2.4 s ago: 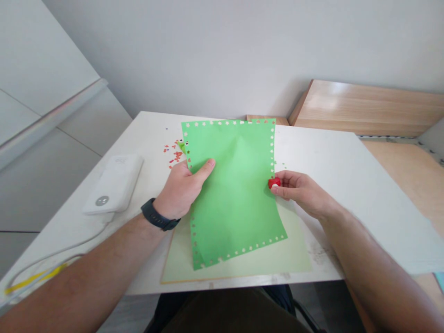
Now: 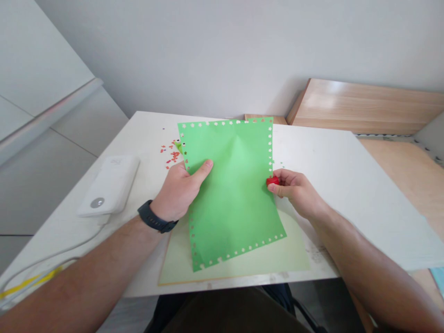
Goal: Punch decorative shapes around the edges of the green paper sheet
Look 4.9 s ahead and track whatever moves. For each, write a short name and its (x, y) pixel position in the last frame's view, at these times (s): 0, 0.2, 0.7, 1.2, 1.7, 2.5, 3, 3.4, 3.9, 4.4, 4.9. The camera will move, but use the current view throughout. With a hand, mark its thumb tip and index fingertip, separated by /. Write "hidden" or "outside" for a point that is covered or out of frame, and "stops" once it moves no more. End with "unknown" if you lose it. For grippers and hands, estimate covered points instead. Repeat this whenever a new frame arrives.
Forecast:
small red craft punch: (273, 182) (272, 182) (272, 182) (272, 181) (273, 180) (276, 178) (276, 177) (279, 171) (281, 172) (286, 177) (286, 179)
right hand: (266, 186)/(270, 184) (266, 186)/(270, 183) (265, 186)/(269, 183) (264, 186)/(270, 184) (268, 184)/(269, 181) (272, 180)/(271, 178) (274, 178)/(272, 178) (277, 172)/(275, 171) (277, 176)/(277, 171) (275, 181)/(273, 174) (271, 178)/(273, 182)

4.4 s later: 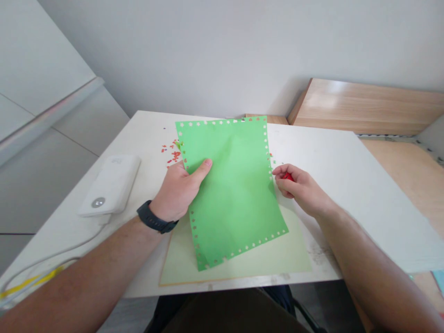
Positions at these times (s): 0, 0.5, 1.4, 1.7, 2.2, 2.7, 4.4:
small red craft punch: (287, 178) (287, 179) (287, 180) (287, 178) (288, 178) (290, 174) (287, 168)
right hand: (277, 182)/(274, 175) (272, 178)/(274, 183) (274, 179)/(275, 182) (273, 178)/(276, 182) (273, 175)/(275, 181) (275, 173)/(271, 171) (282, 170)/(280, 162)

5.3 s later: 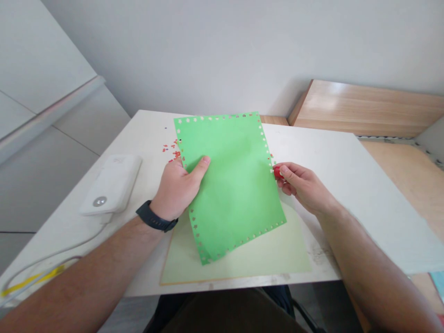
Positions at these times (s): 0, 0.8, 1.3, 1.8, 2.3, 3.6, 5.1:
small red craft punch: (280, 173) (278, 174) (278, 174) (276, 178) (276, 182) stops
left hand: (211, 159)/(209, 153) (211, 159)/(209, 154) (211, 159)/(209, 153) (212, 160)/(208, 155) (213, 160)/(209, 156) (220, 167)/(211, 150) (218, 167)/(209, 151)
right hand: (281, 169)/(274, 173) (281, 169)/(274, 174) (279, 171)/(273, 176) (276, 179)/(272, 180) (272, 189)/(274, 183) (271, 186)/(272, 186) (269, 188)/(270, 184)

